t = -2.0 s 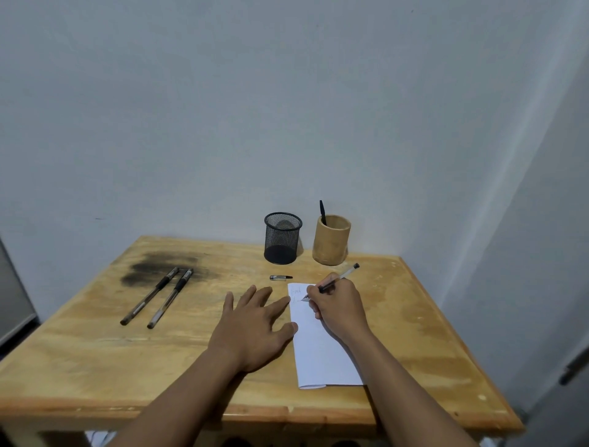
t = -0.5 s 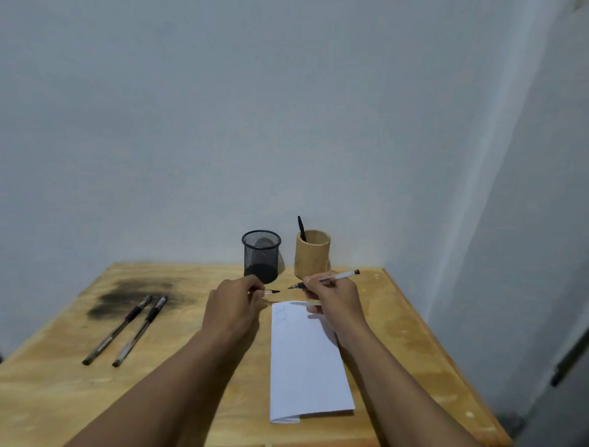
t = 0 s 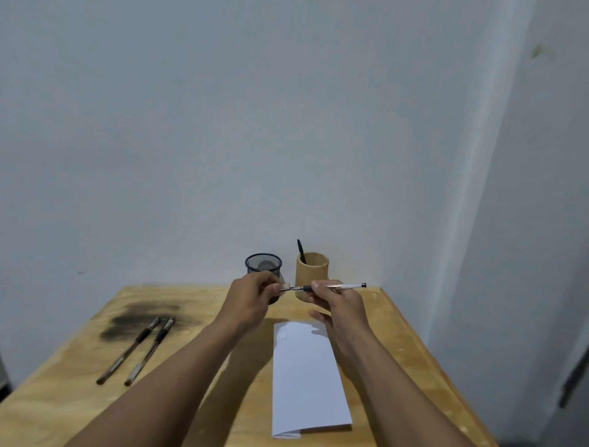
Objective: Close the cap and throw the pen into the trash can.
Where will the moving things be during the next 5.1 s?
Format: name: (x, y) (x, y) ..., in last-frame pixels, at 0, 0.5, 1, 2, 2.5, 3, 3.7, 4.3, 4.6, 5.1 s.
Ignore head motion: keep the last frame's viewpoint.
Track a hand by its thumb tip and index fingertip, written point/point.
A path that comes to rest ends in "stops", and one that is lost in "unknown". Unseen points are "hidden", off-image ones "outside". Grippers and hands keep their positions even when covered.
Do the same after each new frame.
clear pen with black grip: (328, 288) (326, 279) (320, 284) (322, 280) (329, 286) (376, 295) (485, 398) outside outside hidden
clear pen cap with black clip: (284, 288) (282, 286) (285, 285) (291, 284) (309, 284) (360, 288) (465, 385) outside outside hidden
left hand: (278, 285)/(281, 289) (276, 280)/(281, 287) (283, 281)/(286, 283) (285, 280)/(289, 281) (302, 280)/(306, 281) (351, 292)/(346, 289) (437, 367)/(416, 336) (441, 368)/(417, 336) (445, 372)/(419, 349) (443, 370)/(417, 341)
right hand: (311, 284)/(309, 285) (310, 277)/(310, 279) (306, 281)/(304, 282) (327, 279)/(326, 279) (334, 285)/(330, 284) (383, 296)/(380, 296) (490, 402)/(487, 401) outside outside outside

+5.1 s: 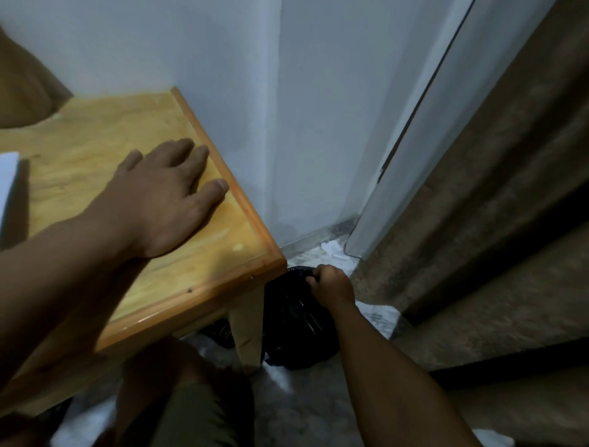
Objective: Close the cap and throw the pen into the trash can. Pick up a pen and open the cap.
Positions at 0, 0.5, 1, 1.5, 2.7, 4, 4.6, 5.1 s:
left hand: (223, 179)/(208, 150) (205, 154)/(186, 140) outside unknown
right hand: (310, 279)/(316, 283) (289, 180)/(302, 162) outside/(35, 13) outside outside outside outside outside

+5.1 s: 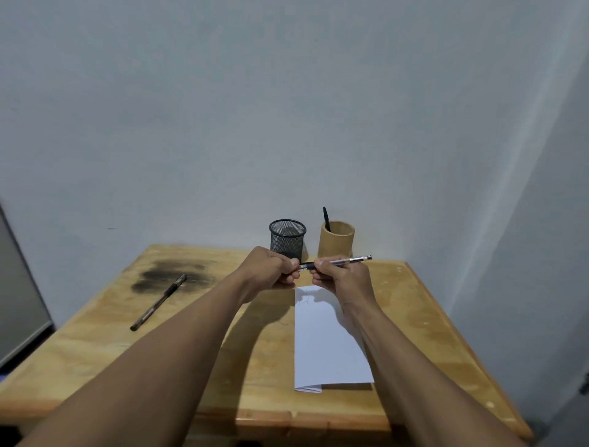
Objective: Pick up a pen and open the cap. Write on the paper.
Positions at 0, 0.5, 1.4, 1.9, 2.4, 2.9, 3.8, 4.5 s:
clear pen with black grip: (334, 263) (338, 260) (328, 283) (332, 286) (331, 269) (329, 294) (334, 295) (345, 289)
clear pen cap with black clip: (300, 267) (301, 261) (286, 276) (298, 280) (292, 282) stops
left hand: (298, 263)/(300, 273) (302, 259)/(306, 260) (282, 274)/(287, 273) (290, 274)/(287, 269) (294, 317)/(290, 292) (298, 328)/(294, 297) stops
right hand: (316, 263)/(316, 264) (320, 257)/(317, 260) (313, 284)/(310, 289) (319, 288)/(315, 293) (310, 270)/(309, 275) (311, 297)/(314, 303) (315, 299)/(319, 303) (325, 293)/(327, 298)

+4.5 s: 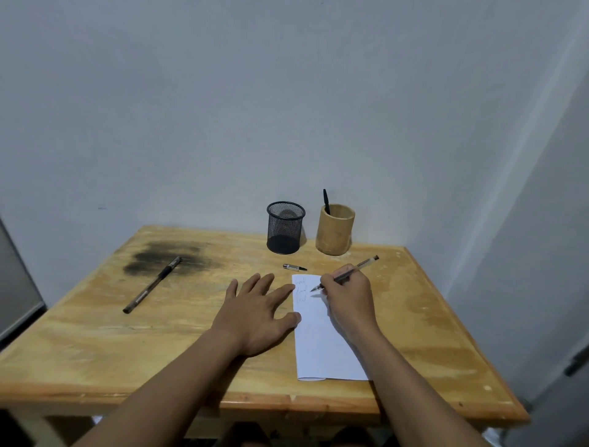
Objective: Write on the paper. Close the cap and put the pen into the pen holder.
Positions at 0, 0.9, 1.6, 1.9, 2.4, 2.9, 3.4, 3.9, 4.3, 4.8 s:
clear pen with black grip: (345, 274) (343, 257) (360, 239) (368, 234) (359, 232) (351, 231) (331, 240) (330, 237) (326, 217) (298, 184)
clear pen cap with black clip: (294, 267) (288, 271) (318, 234) (325, 222) (328, 229) (321, 230) (309, 229) (315, 225) (324, 181) (304, 155)
left hand: (297, 312)/(292, 280) (276, 261)/(283, 263) (307, 240)/(313, 238) (317, 227)/(324, 225) (319, 230)/(327, 228) (311, 231)/(317, 228) (298, 226)/(304, 225) (306, 223)/(310, 219) (280, 216)/(268, 200) (291, 240)/(278, 215)
right hand: (325, 277)/(327, 283) (330, 253)/(328, 255) (345, 236)/(342, 236) (353, 229)/(351, 231) (344, 229)/(342, 230) (334, 230)/(332, 230) (343, 244)/(342, 242) (324, 236)/(322, 236) (324, 206)/(325, 204) (298, 175)/(302, 168)

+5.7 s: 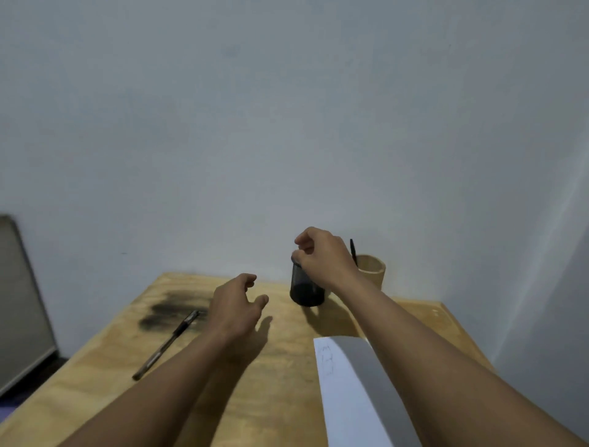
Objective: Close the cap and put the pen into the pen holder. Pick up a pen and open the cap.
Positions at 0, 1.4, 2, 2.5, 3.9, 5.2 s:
black pen with white label: (167, 345) (257, 278) (372, 297) (368, 302) (361, 312) (362, 346)
clear pen cap with black clip: (191, 317) hidden (325, 298) (325, 303) (319, 315) (315, 332)
left hand: (266, 294)/(252, 274) (229, 297)/(225, 285) (321, 303)/(329, 303) (319, 304)/(325, 311) (314, 310)/(316, 322) (304, 315)/(303, 308)
right hand: (296, 250)/(297, 242) (259, 299)/(258, 298) (342, 299)/(339, 299) (339, 300)/(336, 305) (330, 312)/(331, 311) (341, 342)/(335, 348)

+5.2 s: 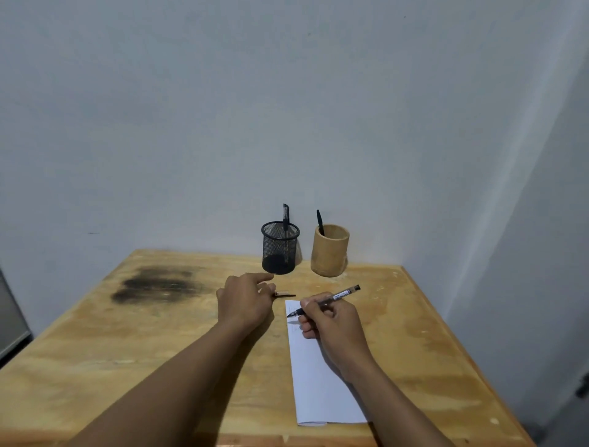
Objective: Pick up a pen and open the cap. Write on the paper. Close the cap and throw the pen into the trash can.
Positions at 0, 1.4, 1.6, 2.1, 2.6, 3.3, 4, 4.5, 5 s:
black pen with white label: (323, 301) (327, 318) (329, 317) (335, 315) (337, 315) (352, 286) (351, 274) (353, 269) (342, 269)
clear pen cap with black clip: (283, 295) (282, 297) (282, 297) (282, 297) (282, 297) (285, 295) (302, 281) (313, 271) (305, 270)
left hand: (272, 280)/(272, 274) (293, 350)/(287, 313) (292, 351)/(287, 313) (294, 350)/(288, 313) (292, 349)/(288, 313) (277, 282)/(274, 280) (293, 279)/(296, 280) (304, 268)/(309, 272) (296, 266)/(302, 271)
right hand: (304, 299)/(300, 306) (304, 323)/(312, 332) (307, 322)/(314, 331) (315, 322)/(320, 331) (318, 320)/(322, 330) (338, 279)/(326, 281) (334, 269)/(329, 269) (330, 265)/(328, 266) (352, 266)/(348, 265)

